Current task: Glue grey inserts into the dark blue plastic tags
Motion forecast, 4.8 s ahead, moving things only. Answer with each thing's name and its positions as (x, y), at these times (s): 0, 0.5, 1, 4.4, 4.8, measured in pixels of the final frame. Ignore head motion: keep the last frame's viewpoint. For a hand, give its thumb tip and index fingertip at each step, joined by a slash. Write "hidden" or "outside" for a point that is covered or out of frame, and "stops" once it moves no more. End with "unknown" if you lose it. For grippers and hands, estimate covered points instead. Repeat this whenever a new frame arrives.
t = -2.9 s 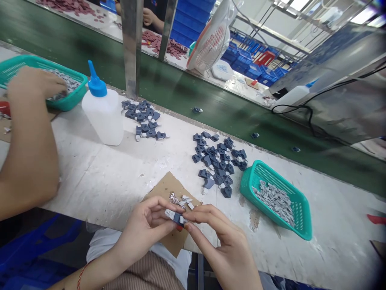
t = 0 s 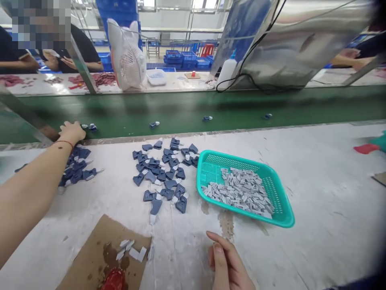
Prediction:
dark blue plastic tag: (154, 125) (154, 125) (141, 129) hidden hidden
left hand: (92, 124)/(90, 122) (141, 122)/(138, 119) (147, 136)/(143, 136) unknown

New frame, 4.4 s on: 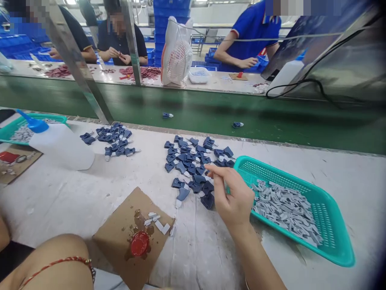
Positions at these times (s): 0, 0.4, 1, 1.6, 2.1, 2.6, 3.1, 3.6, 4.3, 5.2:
dark blue plastic tag: (168, 115) (168, 115) (162, 109) hidden hidden hidden hidden hidden hidden hidden
dark blue plastic tag: (238, 124) (238, 124) (238, 124) (221, 112) (182, 128) (96, 190) (95, 213) (95, 223) (98, 230) (95, 233)
small grey insert: hidden hidden hidden hidden hidden (199, 226) (201, 225) (197, 227) (188, 228) (131, 237)
right hand: (216, 174)/(203, 167) (225, 172)/(212, 166) (268, 166)/(261, 167) (266, 188)/(257, 183) (259, 180)/(259, 183) (198, 225)/(200, 227) (206, 230)/(204, 218) (200, 235)/(200, 236) (188, 230)/(189, 229) (136, 238)/(131, 248)

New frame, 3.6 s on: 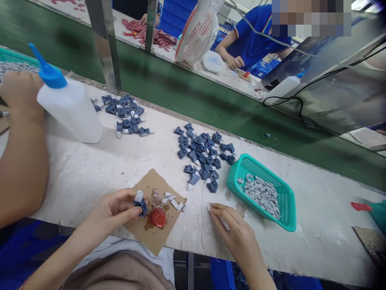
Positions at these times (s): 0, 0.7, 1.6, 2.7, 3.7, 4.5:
dark blue plastic tag: (141, 205) (139, 210) (136, 213) (140, 222) (187, 124) (162, 97)
small grey insert: (209, 208) (205, 209) (159, 215) (153, 221) hidden hidden
left hand: (145, 206)/(147, 202) (143, 212)/(145, 206) (140, 217)/(144, 209) (150, 224)/(149, 215) (192, 125)/(189, 121) (200, 107)/(200, 102)
right hand: (213, 214)/(210, 215) (206, 211)/(206, 210) (164, 216)/(162, 224) (155, 221)/(151, 223) (258, 185)/(242, 180) (253, 176)/(248, 182)

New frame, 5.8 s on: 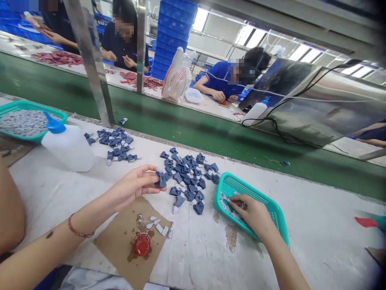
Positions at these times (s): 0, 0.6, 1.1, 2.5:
dark blue plastic tag: (160, 180) (116, 222) (117, 231) (121, 241)
small grey insert: hidden (140, 242) (138, 244) (130, 242)
left hand: (163, 176)/(159, 172) (119, 223)/(119, 219) (119, 233)/(119, 227) (126, 241)/(124, 235)
right hand: (230, 199)/(231, 202) (144, 244)/(140, 251) (141, 243)/(140, 254) (134, 236)/(129, 237)

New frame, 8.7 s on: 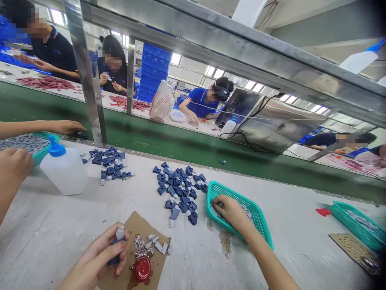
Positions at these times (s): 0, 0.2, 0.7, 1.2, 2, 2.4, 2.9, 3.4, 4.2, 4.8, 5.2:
dark blue plastic tag: (117, 245) (130, 243) (141, 241) (156, 238) (121, 245) (109, 241) (118, 243) (118, 237) (129, 233) (127, 231) (134, 228)
small grey insert: hidden hidden hidden (173, 236) (148, 250) (141, 264) (139, 261) (139, 260) (137, 237) (131, 234) hidden
left hand: (127, 236)/(127, 241) (145, 234)/(139, 247) (157, 234)/(158, 244) (174, 229)/(173, 248) (130, 239)/(136, 236) (117, 238)/(123, 236) (120, 237)/(126, 229) (120, 229)/(130, 227) (128, 227)/(125, 229) (127, 228)/(123, 233) (135, 224)/(130, 229)
right hand: (210, 203)/(212, 203) (216, 202)/(214, 207) (213, 205)/(213, 206) (175, 239)/(175, 243) (152, 254)/(147, 252) (146, 264)/(140, 273) (146, 262)/(142, 275) (144, 259)/(140, 272) (139, 239)/(138, 241) (135, 236)/(130, 240) (139, 226)/(135, 222)

